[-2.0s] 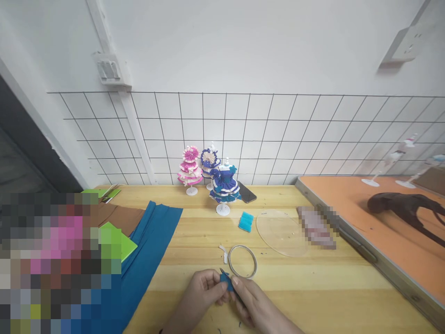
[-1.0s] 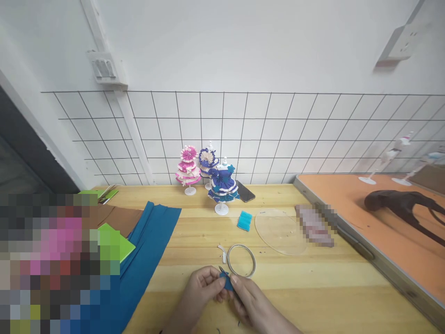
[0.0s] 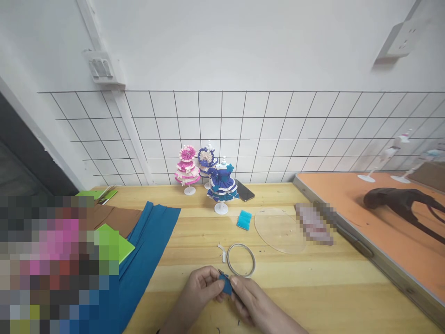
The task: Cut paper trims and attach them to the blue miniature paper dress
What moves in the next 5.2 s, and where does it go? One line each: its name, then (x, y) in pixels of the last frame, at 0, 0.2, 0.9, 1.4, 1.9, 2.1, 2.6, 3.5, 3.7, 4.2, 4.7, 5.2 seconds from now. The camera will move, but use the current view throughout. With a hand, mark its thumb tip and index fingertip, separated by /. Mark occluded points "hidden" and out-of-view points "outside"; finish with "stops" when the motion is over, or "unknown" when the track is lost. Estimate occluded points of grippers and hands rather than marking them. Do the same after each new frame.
left hand: (227, 280)/(223, 289) (227, 280)/(224, 289) (225, 278)/(223, 286) (224, 276)/(222, 284) (225, 282)/(224, 290) (226, 284)/(224, 292) (226, 281)/(223, 287) (226, 281)/(221, 281) (225, 279)/(219, 278) (221, 277)/(211, 271) (219, 275)/(211, 268) (218, 273)/(211, 266)
right hand: (233, 275)/(228, 305) (233, 274)/(227, 304) (232, 274)/(237, 304) (232, 275)/(236, 302) (231, 276)/(238, 308) (231, 276)/(238, 307) (232, 276)/(229, 306) (233, 275)/(237, 306) stops

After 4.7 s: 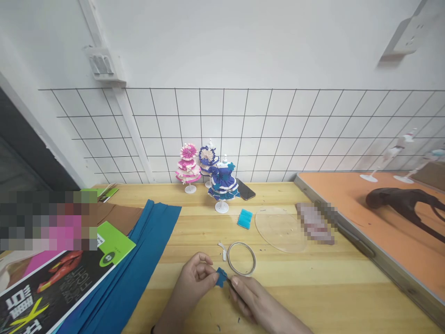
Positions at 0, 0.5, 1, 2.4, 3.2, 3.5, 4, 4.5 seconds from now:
left hand: (220, 273)/(211, 266) (219, 271)/(212, 264) (219, 269)/(213, 259) (221, 273)/(216, 253) (221, 275)/(216, 253) (223, 278)/(218, 255) (223, 280)/(219, 255) (223, 282)/(219, 257)

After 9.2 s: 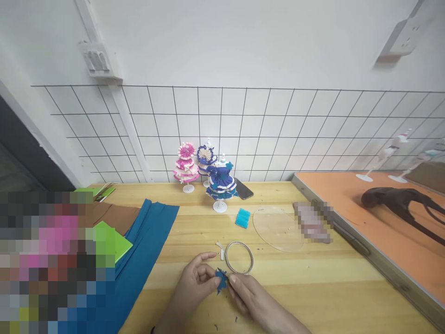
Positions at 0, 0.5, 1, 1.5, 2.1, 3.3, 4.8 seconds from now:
small blue paper piece: (221, 280) (219, 280) (224, 294) (228, 307) (226, 295) (216, 266) (218, 268)
small scissors: (229, 282) (228, 282) (229, 271) (234, 280) (234, 273) (235, 266) (227, 277)
left hand: (223, 278)/(216, 257) (221, 276)/(215, 254) (226, 293)/(221, 258) (227, 305)/(226, 263) (227, 288)/(223, 257) (221, 269)/(220, 275) (226, 270)/(223, 282)
right hand: (231, 272)/(236, 300) (232, 273)/(238, 302) (230, 273)/(232, 293) (227, 290)/(233, 303) (225, 281)/(231, 296) (237, 258)/(227, 271) (228, 267)/(222, 287)

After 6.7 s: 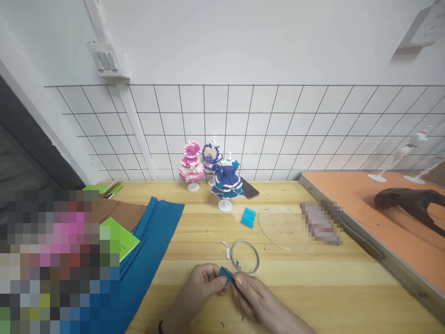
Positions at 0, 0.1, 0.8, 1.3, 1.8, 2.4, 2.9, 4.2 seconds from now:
left hand: (229, 277)/(228, 285) (228, 275)/(228, 286) (220, 262)/(226, 277) (228, 275)/(226, 281) (228, 274)/(225, 281) (228, 273)/(225, 281) (230, 275)/(227, 283) (233, 278)/(231, 288)

